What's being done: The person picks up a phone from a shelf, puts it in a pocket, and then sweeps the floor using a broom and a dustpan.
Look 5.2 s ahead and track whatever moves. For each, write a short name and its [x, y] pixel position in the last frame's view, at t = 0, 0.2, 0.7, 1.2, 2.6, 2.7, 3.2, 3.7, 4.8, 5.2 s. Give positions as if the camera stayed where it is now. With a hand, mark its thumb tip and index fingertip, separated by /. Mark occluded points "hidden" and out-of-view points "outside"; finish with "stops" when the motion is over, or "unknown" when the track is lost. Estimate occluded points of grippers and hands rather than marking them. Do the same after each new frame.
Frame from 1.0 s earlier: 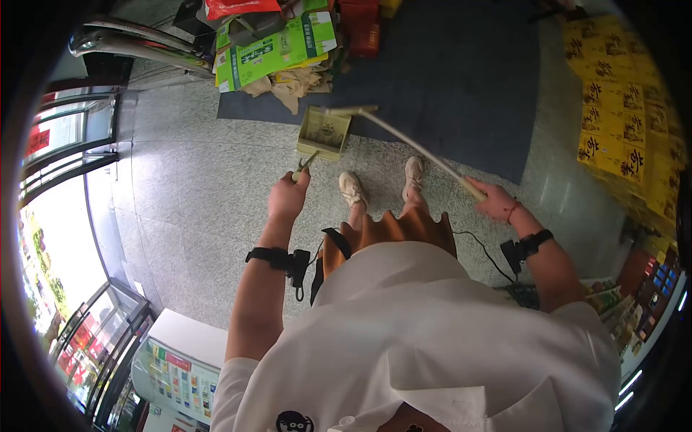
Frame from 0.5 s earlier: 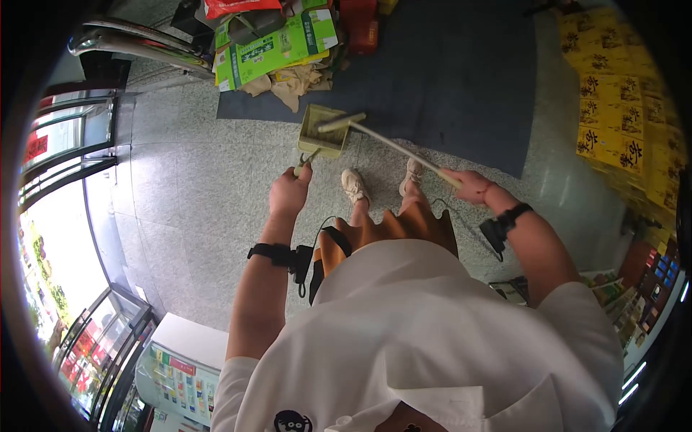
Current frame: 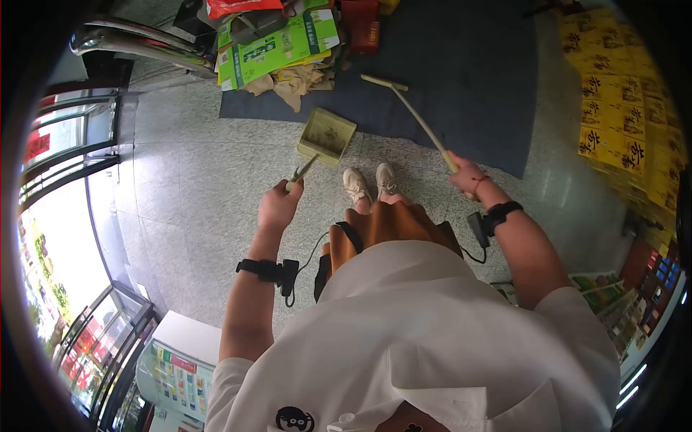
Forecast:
yellow-green long-handled dustpan: [325, 138] [329, 142] [330, 152] [270, 176] [201, 180] [196, 178] [169, 169] [142, 185] [125, 175] [120, 168]
cream-colored broom: [413, 112] [385, 138] [416, 124] [352, 164] [226, 133] [228, 140] [193, 115] [165, 148] [151, 127] [144, 121]
left hand: [301, 183]/[292, 191] [306, 180]/[295, 188] [298, 196]/[291, 204] [252, 206]/[250, 212] [184, 219]/[191, 228] [180, 216]/[187, 225] [156, 207]/[163, 217] [134, 211]/[141, 218] [118, 205]/[124, 212] [113, 194]/[119, 201]
right hand: [452, 181]/[449, 152] [428, 202]/[423, 173] [475, 201]/[469, 170] [381, 225]/[386, 195] [252, 176]/[254, 148] [255, 183]/[253, 157] [216, 150]/[218, 126] [186, 190]/[191, 164] [163, 149]/[167, 130] [156, 146]/[162, 125]

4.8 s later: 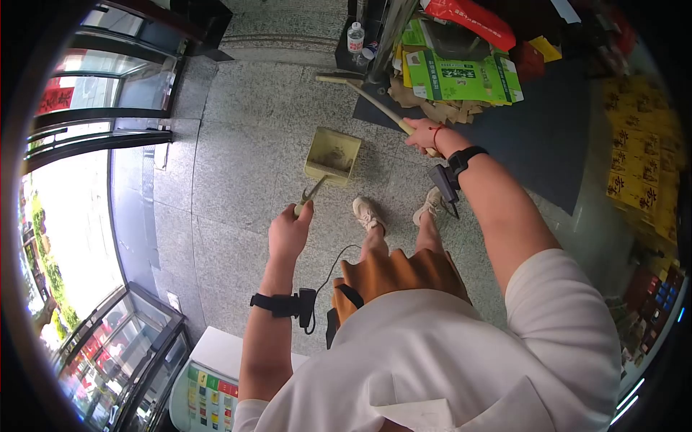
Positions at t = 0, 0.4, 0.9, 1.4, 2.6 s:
yellow-green long-handled dustpan: [332, 157] [316, 141] [320, 113] [301, 116] [254, 155]
cream-colored broom: [375, 103] [382, 90] [380, 83] [359, 106] [350, 155]
left hand: [309, 204]/[302, 217] [294, 182]/[289, 196] [278, 149]/[274, 167] [257, 156]/[251, 171] [213, 198]/[210, 204]
right hand: [410, 143]/[404, 119] [426, 139]/[421, 113] [433, 141]/[425, 115] [407, 166]/[400, 139] [379, 250]/[389, 217]

